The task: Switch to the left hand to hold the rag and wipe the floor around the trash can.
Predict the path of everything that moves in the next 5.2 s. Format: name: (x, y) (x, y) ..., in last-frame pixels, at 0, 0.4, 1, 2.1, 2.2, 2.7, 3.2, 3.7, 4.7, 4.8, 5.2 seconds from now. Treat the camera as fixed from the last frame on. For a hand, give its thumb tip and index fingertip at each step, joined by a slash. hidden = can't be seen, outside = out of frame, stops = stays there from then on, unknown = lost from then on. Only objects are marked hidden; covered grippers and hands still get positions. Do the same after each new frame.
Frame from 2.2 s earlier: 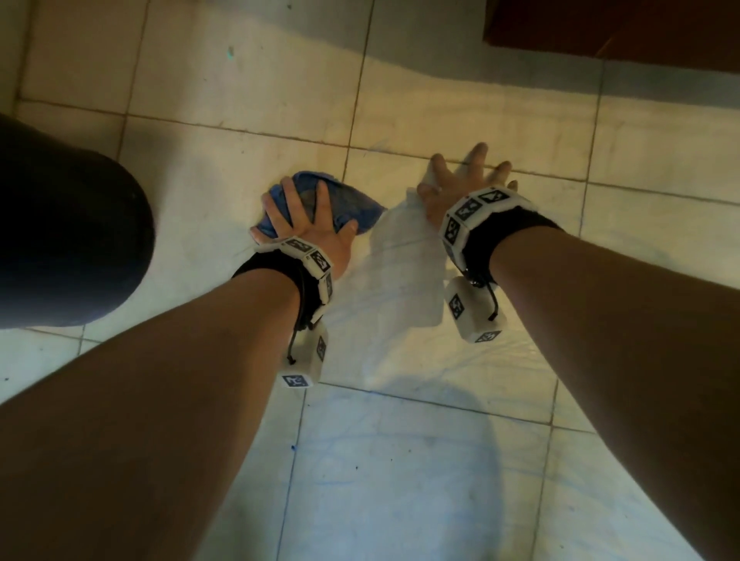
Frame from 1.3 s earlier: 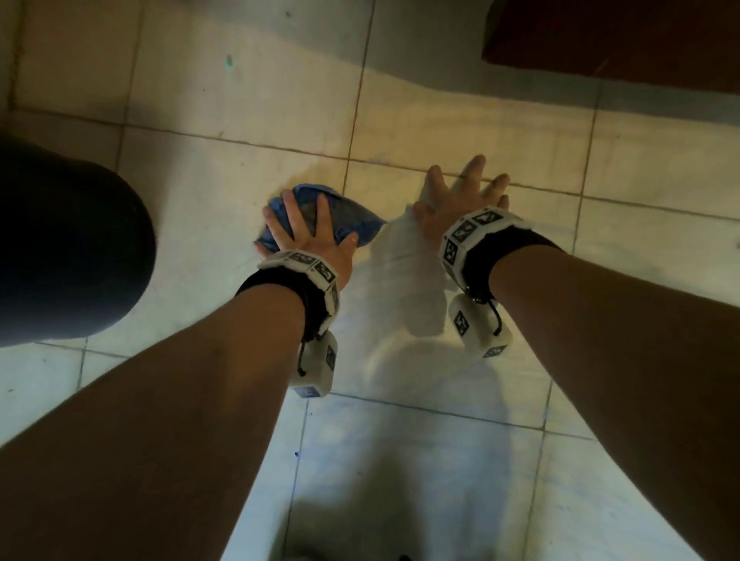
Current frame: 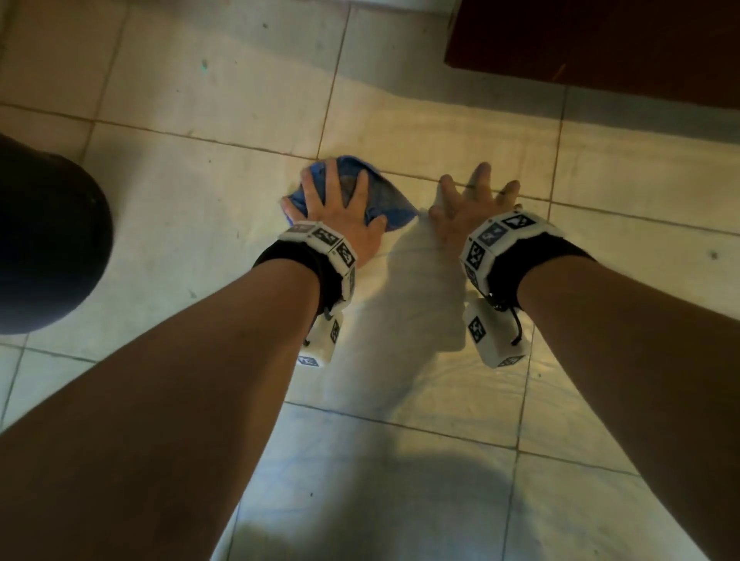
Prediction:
blue rag: (350, 192) (353, 190) (388, 211) (372, 212) (372, 211) (372, 212) (447, 214) (454, 214) (538, 227) (533, 231) (429, 201)
left hand: (384, 213)/(361, 168) (382, 214)/(368, 166) (409, 237)/(415, 190) (404, 232)/(384, 188) (406, 229)/(386, 189) (402, 229)/(378, 188) (483, 234)/(465, 188) (490, 240)/(476, 193) (577, 261)/(570, 209) (567, 266)/(560, 214) (462, 220)/(441, 174)
right hand: (418, 219)/(434, 190) (430, 231)/(436, 199) (430, 244)/(430, 204) (429, 239)/(441, 205) (445, 220)/(462, 209) (531, 239)/(524, 208) (526, 254)/(512, 212) (519, 226)/(525, 212) (600, 248)/(589, 223) (602, 258)/(590, 224) (589, 265)/(583, 228)

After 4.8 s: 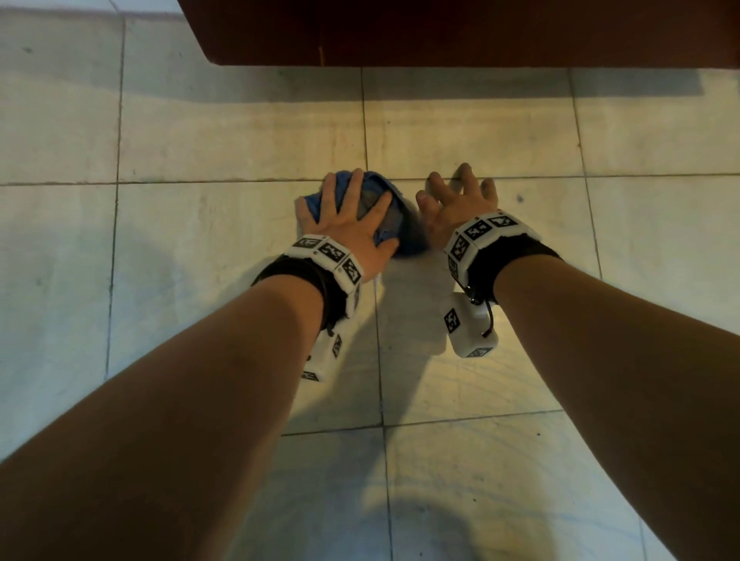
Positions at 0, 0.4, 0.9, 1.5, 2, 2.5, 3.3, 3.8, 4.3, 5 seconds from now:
blue rag: (363, 212) (253, 203) (367, 226) (304, 203) (299, 202) (382, 218) (435, 215) (533, 244) (505, 223) (549, 255)
left hand: (398, 238)/(385, 191) (289, 215)/(261, 174) (398, 258)/(397, 207) (357, 224)/(321, 174) (354, 221)/(315, 175) (432, 227)/(388, 188) (482, 230)/(442, 189) (572, 281)/(562, 231) (551, 252)/(523, 203) (588, 286)/(576, 238)
right hand: (432, 223)/(419, 194) (421, 232)/(414, 199) (422, 223)/(419, 198) (412, 204)/(432, 177) (405, 209)/(425, 181) (522, 217)/(510, 189) (566, 239)/(553, 209) (578, 241)/(565, 207) (621, 271)/(611, 239) (643, 279)/(623, 241)

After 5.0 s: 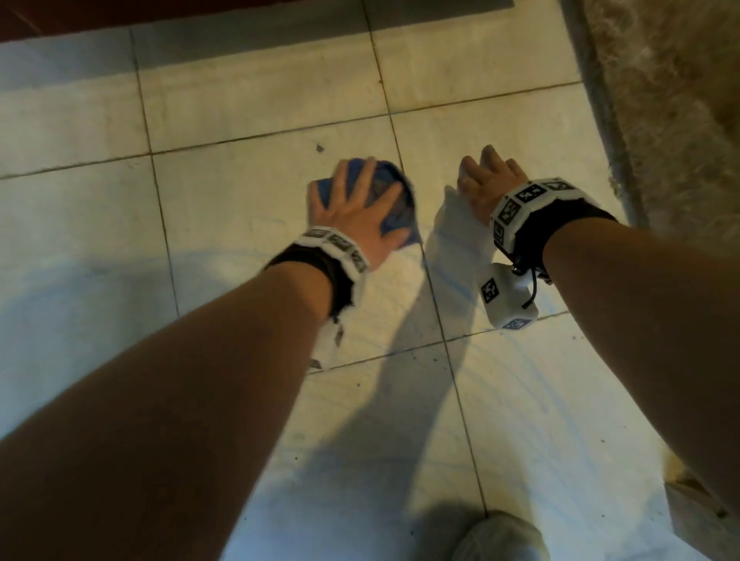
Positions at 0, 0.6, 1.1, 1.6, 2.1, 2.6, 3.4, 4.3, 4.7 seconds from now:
blue rag: (368, 202) (391, 206) (480, 260) (439, 218) (528, 311) (422, 232) (170, 207) outside outside
left hand: (408, 228)/(395, 180) (432, 231)/(418, 184) (513, 300)/(517, 251) (478, 247)/(468, 200) (557, 357)/(572, 315) (456, 260)/(454, 214) (210, 221)/(193, 179) (18, 268)/outside outside
right hand: (477, 211)/(459, 176) (527, 227)/(529, 201) (551, 240)/(550, 215) (558, 247)/(556, 230) (569, 256)/(568, 237) (547, 283)/(534, 240) (347, 225)/(364, 184) (165, 249)/(165, 196) (108, 264)/(122, 219)

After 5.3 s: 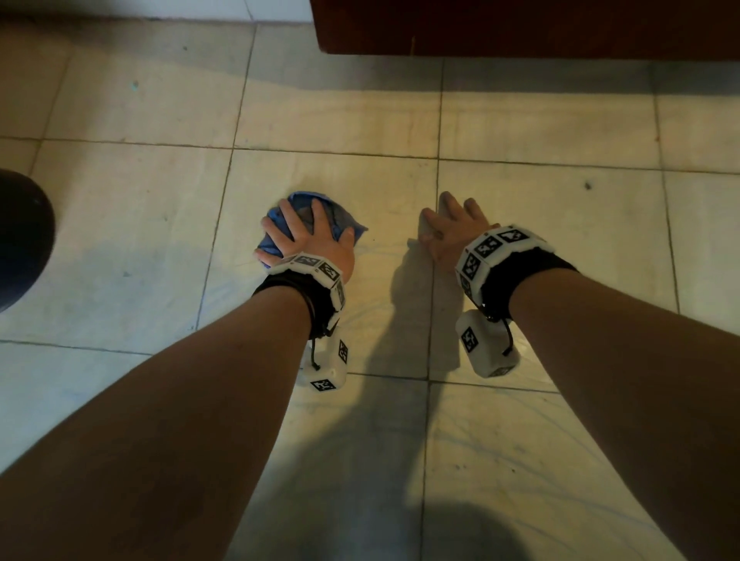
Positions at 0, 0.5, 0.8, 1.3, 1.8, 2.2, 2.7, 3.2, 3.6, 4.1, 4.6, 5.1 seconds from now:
blue rag: (310, 228) (376, 230) (355, 233) (214, 256) (264, 264) (342, 246) (459, 259) (364, 225) (446, 243) (431, 224) (446, 238) (450, 238)
left hand: (347, 226)/(313, 198) (417, 238)/(389, 202) (390, 247)/(373, 208) (247, 253)/(216, 228) (298, 249)/(255, 233) (380, 243)/(342, 214) (498, 288)/(488, 240) (403, 237)/(378, 200) (483, 268)/(471, 223) (474, 234)/(439, 196) (485, 261)/(463, 213) (489, 261)/(470, 214)
right hand: (424, 234)/(425, 208) (472, 251)/(480, 223) (460, 254)/(473, 228) (383, 247)/(403, 215) (395, 250)/(395, 229) (473, 251)/(473, 234) (544, 276)/(544, 248) (501, 256)/(521, 231) (510, 272)/(506, 243) (503, 272)/(516, 244) (501, 288)/(501, 254) (522, 278)/(522, 245)

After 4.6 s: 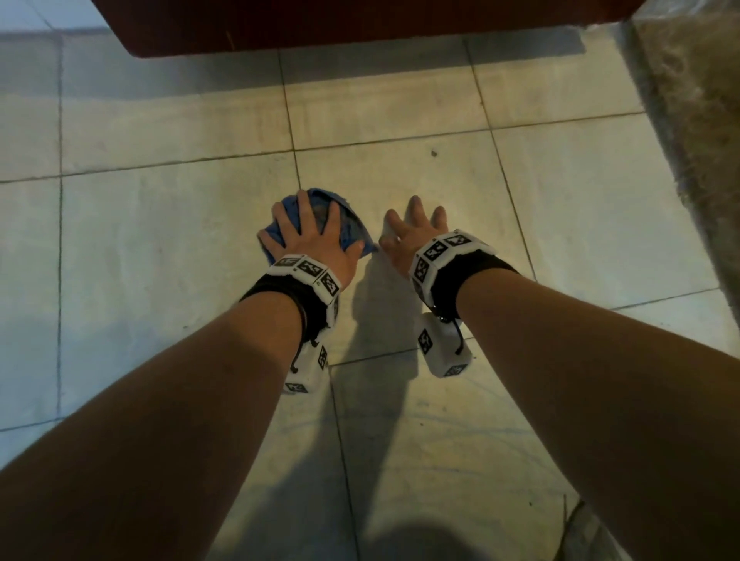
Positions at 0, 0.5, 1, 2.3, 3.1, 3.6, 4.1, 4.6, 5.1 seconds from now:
blue rag: (319, 226) (323, 225) (266, 211) (395, 248) (322, 203) (405, 229) (390, 222) (461, 265) (467, 283)
left hand: (360, 240)/(330, 198) (364, 238)/(337, 198) (305, 227)/(280, 191) (437, 277)/(424, 231) (362, 219)/(338, 180) (437, 253)/(427, 210) (430, 242)/(404, 200) (496, 295)/(489, 251) (501, 317)/(499, 270)
right hand: (385, 261)/(381, 230) (396, 248)/(393, 217) (434, 259)/(419, 224) (424, 267)/(416, 232) (470, 240)/(474, 223) (493, 289)/(487, 263) (519, 275)/(518, 257) (551, 296)/(547, 282) (535, 311)/(526, 274)

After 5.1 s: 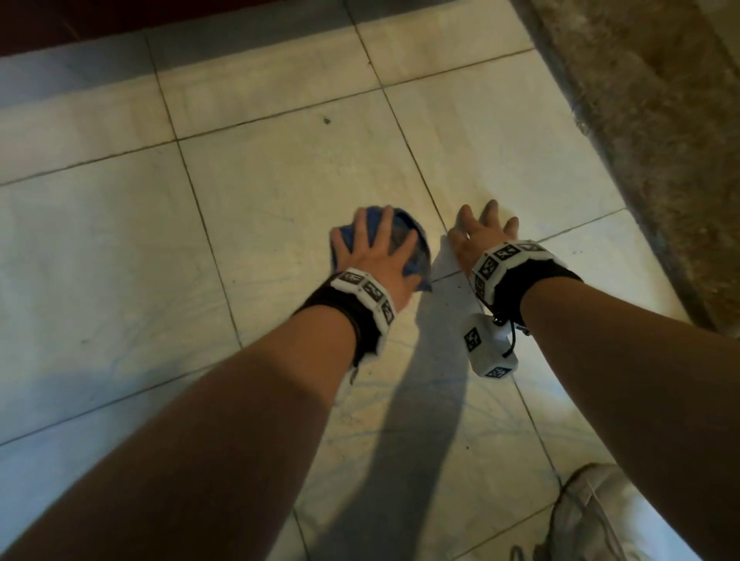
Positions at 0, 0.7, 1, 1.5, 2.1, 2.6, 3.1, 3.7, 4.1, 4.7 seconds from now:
blue rag: (383, 246) (360, 235) (385, 250) (375, 216) (372, 216) (484, 279) (415, 238) (442, 249) (449, 235) (502, 261)
left hand: (419, 273)/(412, 228) (397, 256)/(389, 214) (422, 276)/(416, 231) (410, 246)/(397, 197) (413, 242)/(392, 196) (522, 315)/(516, 266) (455, 263)/(436, 217) (479, 284)/(465, 232) (495, 261)/(468, 214) (537, 294)/(526, 248)
right hand: (459, 263)/(447, 229) (435, 241)/(441, 223) (443, 235)/(452, 214) (438, 272)/(434, 241) (465, 252)/(465, 232) (553, 298)/(544, 273) (554, 299)/(543, 274) (553, 296)/(547, 273) (587, 297)/(588, 280) (618, 315)/(609, 300)

